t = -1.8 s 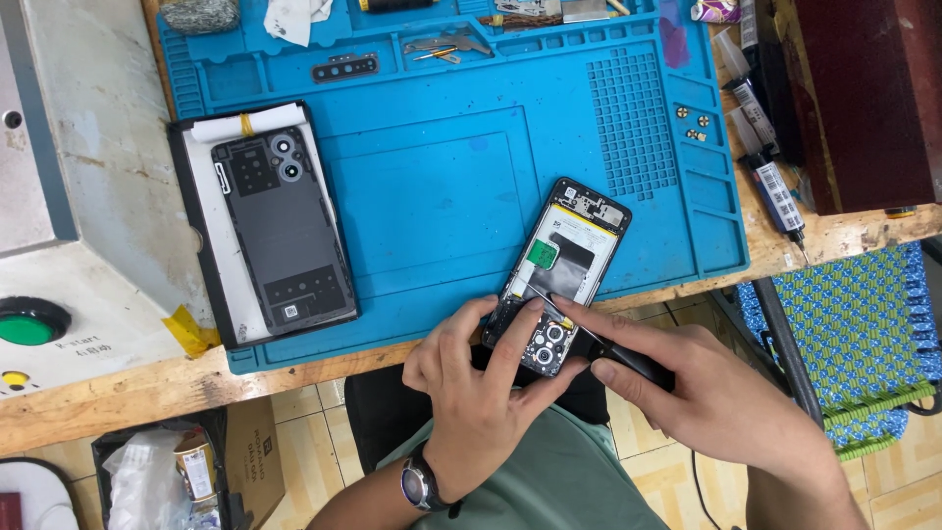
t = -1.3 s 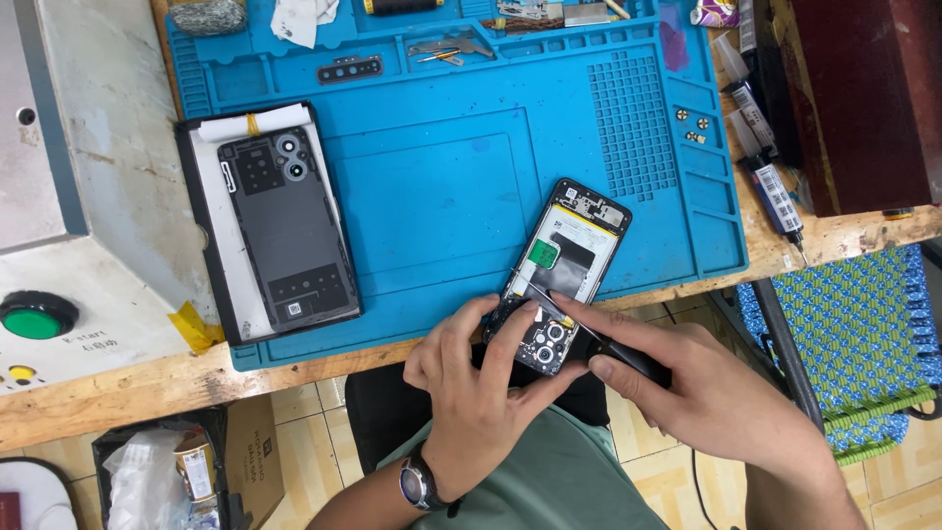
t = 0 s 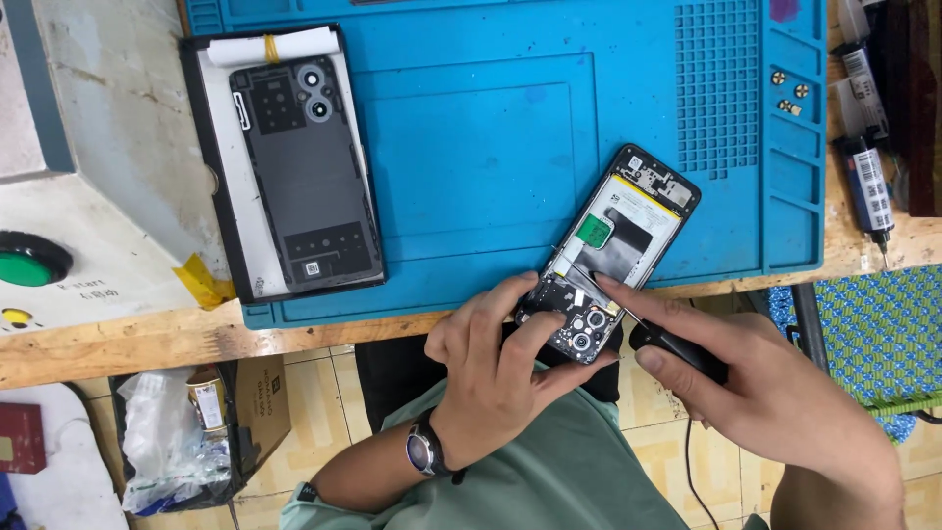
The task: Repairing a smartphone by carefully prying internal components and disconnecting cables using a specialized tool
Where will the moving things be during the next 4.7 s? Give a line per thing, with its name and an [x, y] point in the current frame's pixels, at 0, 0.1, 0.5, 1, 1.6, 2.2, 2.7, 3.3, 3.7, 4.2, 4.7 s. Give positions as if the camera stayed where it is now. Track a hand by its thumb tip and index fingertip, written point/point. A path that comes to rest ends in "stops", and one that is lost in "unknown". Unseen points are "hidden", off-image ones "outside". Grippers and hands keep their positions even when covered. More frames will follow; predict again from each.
opened smartphone with exposed battery: [609, 253] [611, 252] [610, 253] [608, 253] [607, 252] [607, 252] [607, 250] [615, 182] [613, 171] stops
black corded tool with thin metal shaft: [655, 337] [656, 337] [654, 336] [655, 337] [654, 337] [656, 336] [658, 336] [703, 377] [627, 461] [684, 453] [686, 256]
left hand: [613, 358]/[552, 318] [612, 357]/[552, 317] [611, 357]/[551, 316] [610, 358]/[550, 315] [610, 358]/[549, 315] [611, 357]/[550, 314] [609, 355]/[550, 314] [621, 315]/[596, 254] [538, 445]/[535, 465] [402, 489]/[382, 518] [460, 252]/[503, 221]
right hand: [645, 355]/[600, 281] [644, 354]/[600, 282] [644, 356]/[599, 282] [644, 353]/[598, 283] [644, 352]/[596, 285] [647, 354]/[597, 285] [652, 353]/[604, 285] [701, 408]/[660, 327] [631, 484]/[576, 436] [701, 475]/[629, 442] [676, 290]/[642, 194]

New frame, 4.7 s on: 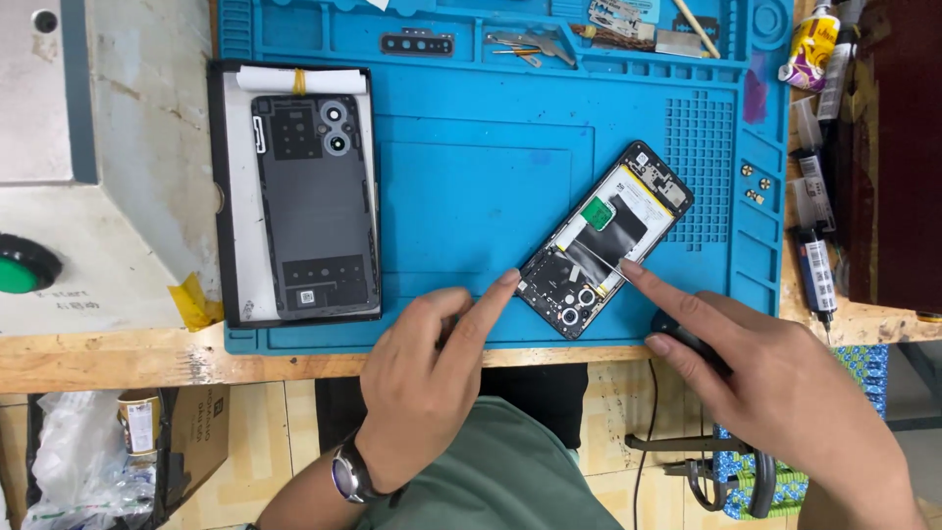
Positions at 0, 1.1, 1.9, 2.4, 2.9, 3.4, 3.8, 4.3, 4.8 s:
black corded tool with thin metal shaft: [668, 327] [656, 323] [653, 324] [651, 326] [650, 323] [651, 322] [650, 329] [649, 332] [644, 337]
left hand: [464, 305]/[511, 282] [477, 288]/[519, 261] [476, 290]/[518, 260] [476, 290]/[515, 261] [481, 292]/[516, 262] [478, 294]/[516, 265] [478, 297]/[513, 272] stops
right hand: [658, 358]/[631, 266] [647, 352]/[616, 262] [645, 354]/[612, 268] [646, 358]/[612, 272] [641, 352]/[612, 262] [640, 348]/[607, 259] [638, 351]/[602, 264] [637, 351]/[600, 268] [629, 355]/[598, 272]

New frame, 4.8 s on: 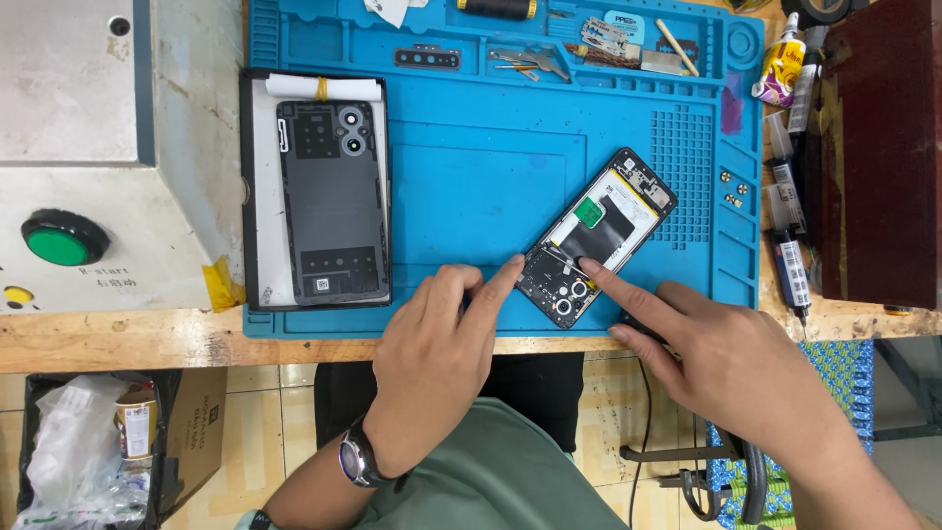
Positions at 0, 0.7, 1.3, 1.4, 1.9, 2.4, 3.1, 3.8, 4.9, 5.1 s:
black corded tool with thin metal shaft: [633, 321] [634, 320] [640, 335] [640, 334] [635, 329] [627, 326] [628, 327] [637, 334] [660, 311] [658, 304]
left hand: [481, 284]/[516, 257] [465, 280]/[524, 253] [464, 291]/[518, 258] [458, 289]/[517, 255] [460, 291]/[521, 265] [472, 289]/[522, 268] [464, 290]/[518, 264] [467, 297]/[515, 269] [472, 284]/[525, 257] [475, 279]/[532, 241]
right hand: [620, 338]/[592, 261] [632, 349]/[603, 271] [640, 364]/[612, 291] [640, 361]/[612, 291] [628, 351]/[611, 285] [622, 343]/[600, 286] [626, 346]/[605, 284] [633, 362]/[614, 291] [650, 353]/[647, 256] [646, 343]/[642, 243]

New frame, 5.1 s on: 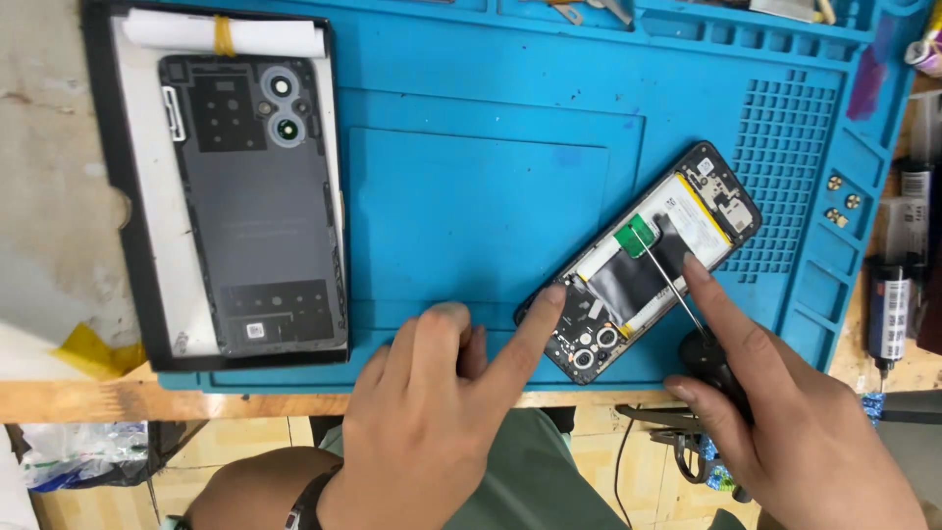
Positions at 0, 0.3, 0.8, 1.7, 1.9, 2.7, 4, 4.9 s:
black corded tool with thin metal shaft: [705, 355] [713, 358] [759, 383] [794, 476] [761, 518] [627, 446] [618, 447] [619, 473]
left hand: [466, 334]/[549, 289] [459, 345]/[565, 291] [564, 316]/[559, 291] [527, 247]/[553, 265] [555, 256]/[565, 272] [173, 460]/[177, 475] [220, 415]/[215, 424] [485, 467]/[492, 446]
right hand: [681, 399]/[696, 270] [683, 393]/[702, 262] [731, 405]/[759, 272] [735, 476]/[773, 398] [706, 518]/[732, 458] [613, 468]/[592, 364] [608, 465]/[586, 361] [605, 489]/[585, 386]

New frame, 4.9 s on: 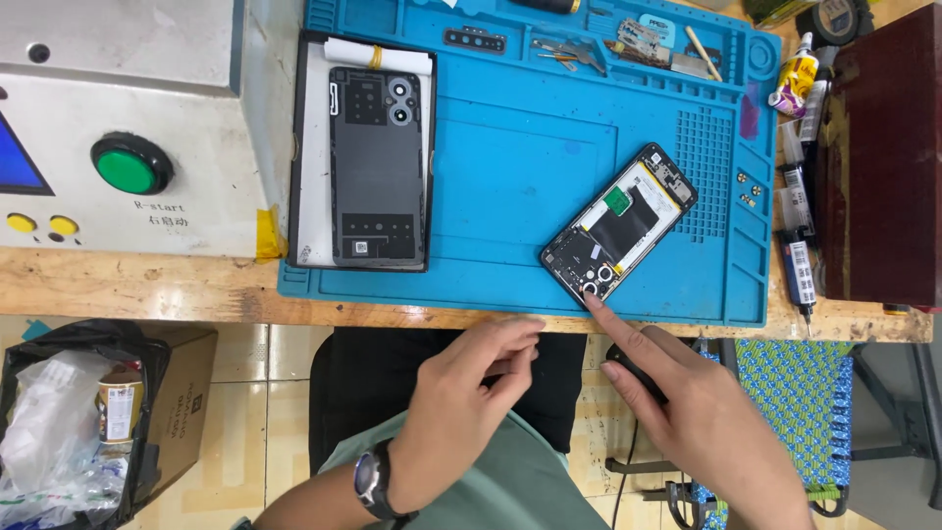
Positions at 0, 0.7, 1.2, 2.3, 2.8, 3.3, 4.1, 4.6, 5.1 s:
left hand: [522, 356]/[531, 325] [521, 356]/[549, 289] [523, 353]/[551, 289] [521, 348]/[555, 291] [520, 351]/[553, 289] [522, 352]/[555, 288] [527, 355]/[555, 291] stops

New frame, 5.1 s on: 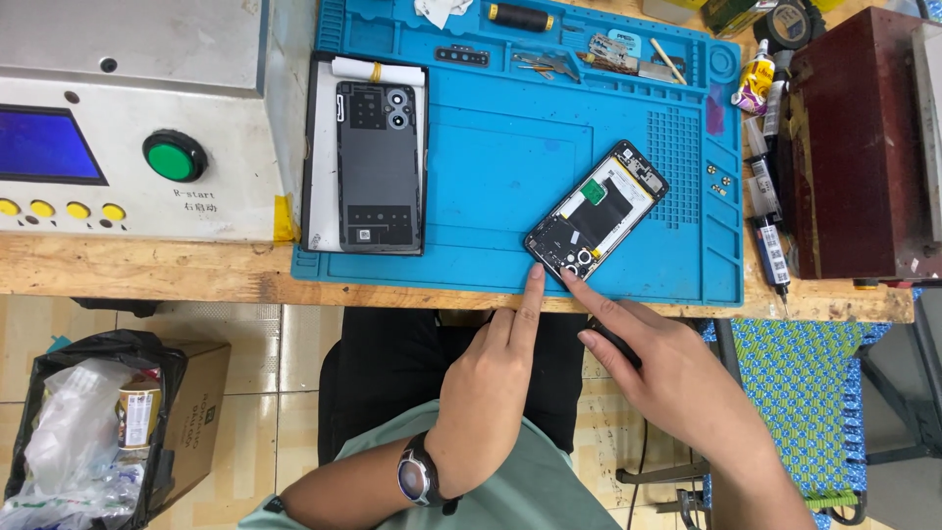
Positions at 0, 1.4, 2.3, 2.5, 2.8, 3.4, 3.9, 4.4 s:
black corded tool with thin metal shaft: [598, 325] [590, 320] [588, 422] [616, 446] [593, 462] [579, 502] [642, 359] [644, 342]
left hand: [514, 342]/[539, 273] [514, 339]/[539, 269] [536, 407]/[568, 394] [538, 419]/[544, 426] [506, 431]/[525, 436] [489, 487]/[481, 483] [518, 313]/[530, 293] [565, 288]/[564, 273]
right hand: [585, 341]/[567, 270] [581, 336]/[563, 266] [603, 447]/[561, 399] [610, 461]/[564, 421] [592, 472]/[539, 444] [587, 502]/[532, 497] [632, 377]/[608, 309] [634, 362]/[608, 293]

